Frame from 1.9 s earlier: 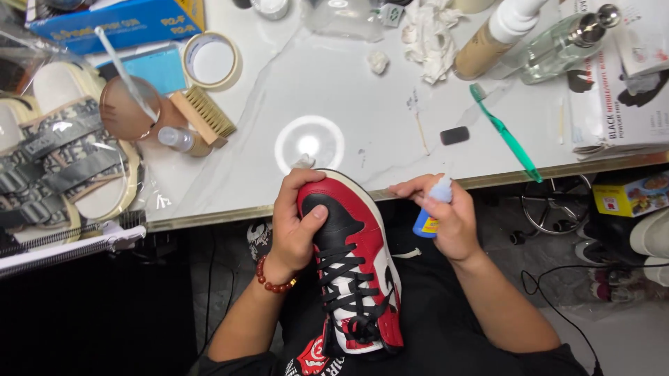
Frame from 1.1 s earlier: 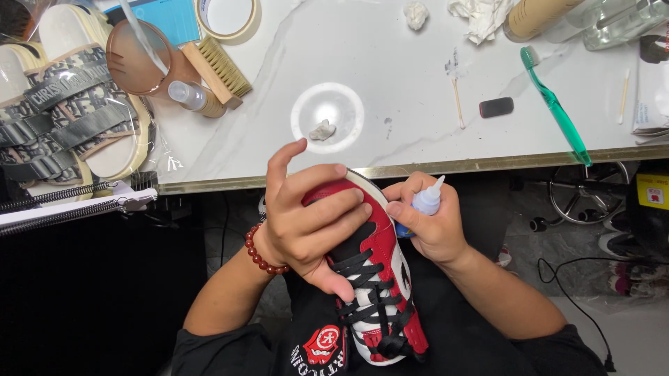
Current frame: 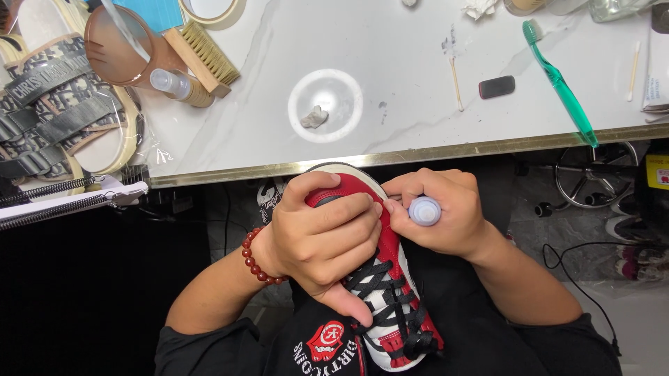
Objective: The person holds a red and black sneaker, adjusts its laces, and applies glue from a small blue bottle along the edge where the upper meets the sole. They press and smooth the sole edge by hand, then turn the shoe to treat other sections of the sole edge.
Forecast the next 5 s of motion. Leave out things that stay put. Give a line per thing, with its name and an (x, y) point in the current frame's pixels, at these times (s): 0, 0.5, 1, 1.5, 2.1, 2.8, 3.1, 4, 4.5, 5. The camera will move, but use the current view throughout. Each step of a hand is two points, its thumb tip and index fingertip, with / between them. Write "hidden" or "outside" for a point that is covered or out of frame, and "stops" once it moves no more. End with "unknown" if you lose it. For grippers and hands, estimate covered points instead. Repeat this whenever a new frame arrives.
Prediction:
small blue glue bottle: (423, 211) (422, 204) (429, 194) (424, 193) (437, 194) (427, 204) (428, 220) (429, 216) (427, 211) (441, 216)
left hand: (377, 325)/(371, 226) (380, 324)/(369, 228) (378, 324)/(362, 233) (381, 322)/(365, 225) (383, 316)/(360, 224) (389, 319)/(368, 225) (392, 319)/(372, 228) (398, 325)/(371, 226) (405, 322)/(379, 226) (405, 322)/(375, 228)
right hand: (389, 204)/(404, 203) (386, 199)/(405, 197) (391, 205)/(413, 198) (390, 203)/(411, 194) (421, 208)/(431, 183) (393, 214)/(403, 184) (391, 214)/(400, 184) (395, 211)/(399, 194) (396, 213)/(397, 199) (410, 210)/(405, 195)

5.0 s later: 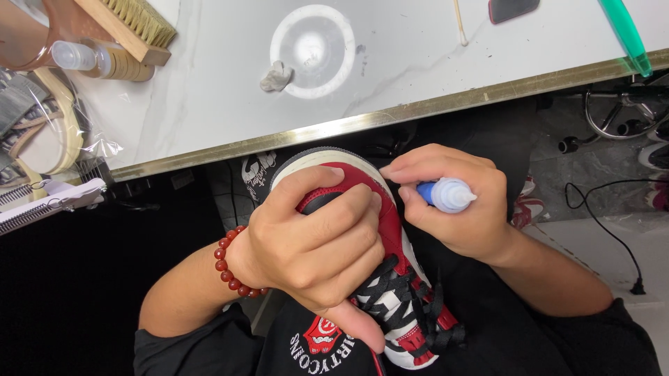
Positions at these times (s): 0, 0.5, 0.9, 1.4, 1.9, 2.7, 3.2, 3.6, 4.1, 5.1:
red, black and white sneaker: (370, 259) (376, 261) (381, 262) (379, 264) (377, 269) (376, 271) (372, 267) (365, 266) (369, 272) (364, 272)
small blue glue bottle: (444, 194) (435, 222) (438, 222) (434, 204) (436, 202) (453, 175) (444, 199) (432, 193) (419, 182) (427, 197)
left hand: (398, 344)/(358, 227) (381, 343)/(354, 225) (382, 345)/(354, 227) (389, 347)/(358, 221) (389, 345)/(356, 228) (381, 348)/(354, 232) (375, 343)/(352, 220) (355, 356)/(391, 233) (372, 347)/(348, 226) (369, 349)/(352, 232)
right hand: (407, 188)/(399, 172) (406, 210)/(388, 196) (405, 205)/(396, 194) (391, 205)/(395, 191) (399, 197)/(405, 193) (414, 177)/(416, 179) (405, 207)/(392, 181) (398, 212)/(376, 188) (413, 205)/(393, 174) (433, 205)/(430, 182)

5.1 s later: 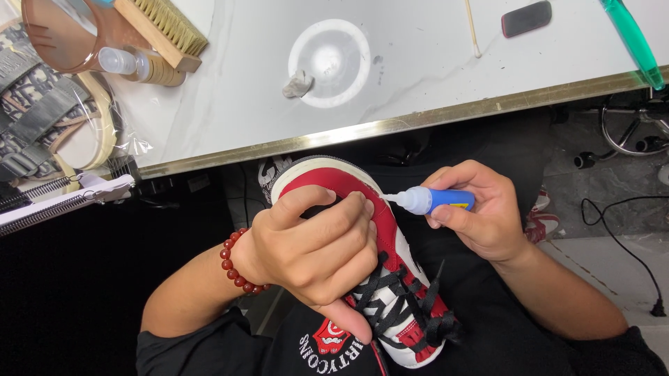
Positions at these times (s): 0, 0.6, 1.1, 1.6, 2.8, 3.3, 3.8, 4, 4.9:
small blue glue bottle: (434, 201) (433, 220) (422, 241) (428, 243) (422, 240) (427, 238) (431, 244) (431, 244) (425, 247)
left hand: (374, 335)/(360, 225) (373, 336)/(358, 225) (388, 340)/(361, 227) (385, 335)/(359, 231) (379, 332)/(356, 233) (375, 328)/(358, 230) stops
right hand: (440, 208)/(437, 186) (419, 222)/(437, 201) (406, 244)/(424, 222) (393, 235)/(407, 208) (383, 244)/(401, 212) (398, 230)/(403, 194) (417, 239)/(409, 205) (403, 232)/(408, 207) (389, 244)/(403, 218)

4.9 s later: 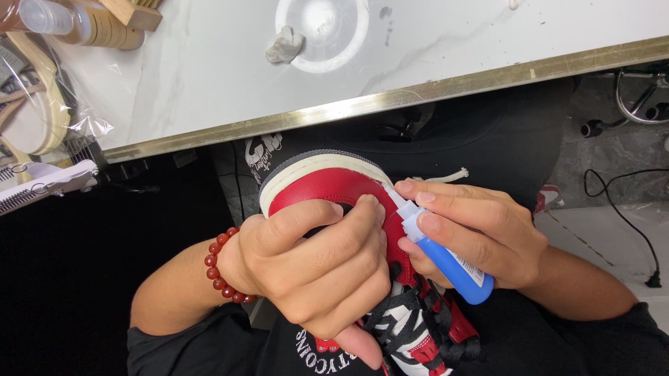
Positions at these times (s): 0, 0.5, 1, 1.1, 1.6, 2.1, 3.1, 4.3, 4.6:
small blue glue bottle: (443, 251) (445, 251) (447, 251) (448, 251) (445, 254) (451, 256) (453, 257) (457, 260) (458, 264)
right hand: (399, 243)/(418, 217) (404, 245)/(422, 219) (407, 247)/(426, 219) (405, 247)/(423, 220) (403, 246)/(423, 221) (406, 245)/(427, 224) (408, 244)/(426, 225) (413, 244)/(430, 224) (412, 247)/(429, 227)

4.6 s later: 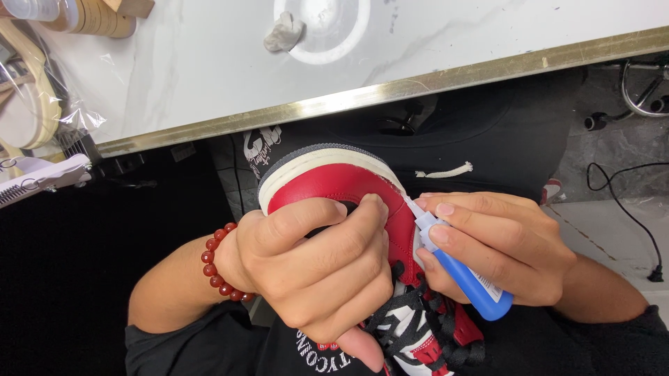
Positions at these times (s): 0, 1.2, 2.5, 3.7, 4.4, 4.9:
red, black and white sneaker: (375, 264) (376, 265) (385, 274) (379, 274) (367, 266) (367, 261)
small blue glue bottle: (462, 264) (462, 264) outside outside stops
left hand: (388, 363)/(369, 241) (389, 366)/(366, 242) (363, 366)/(361, 235) (349, 371)/(375, 243) (337, 369)/(367, 266) (332, 351)/(363, 255)
right hand: (414, 246)/(432, 226) (414, 247)/(435, 228) outside (458, 161)/(426, 124) (424, 221)/(396, 177) (424, 209)/(399, 156)

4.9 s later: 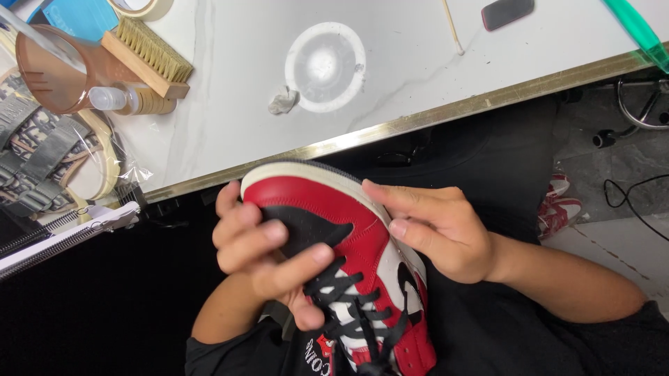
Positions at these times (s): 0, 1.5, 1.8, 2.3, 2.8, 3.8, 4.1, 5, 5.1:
red, black and white sneaker: (350, 269) (352, 251) (352, 253) (351, 259) (350, 261) (344, 267) stops
left hand: (322, 345)/(340, 262) (314, 243)/(292, 169) (314, 246)/(290, 171) (318, 259)/(302, 194) (320, 265)/(312, 206) (330, 244)/(289, 152) stops
right hand: (402, 225)/(375, 182) (402, 214)/(377, 187) (401, 217)/(377, 189) (404, 223)/(379, 195) (400, 224)/(380, 200) (397, 235)/(376, 217) (395, 235)/(374, 217) stops

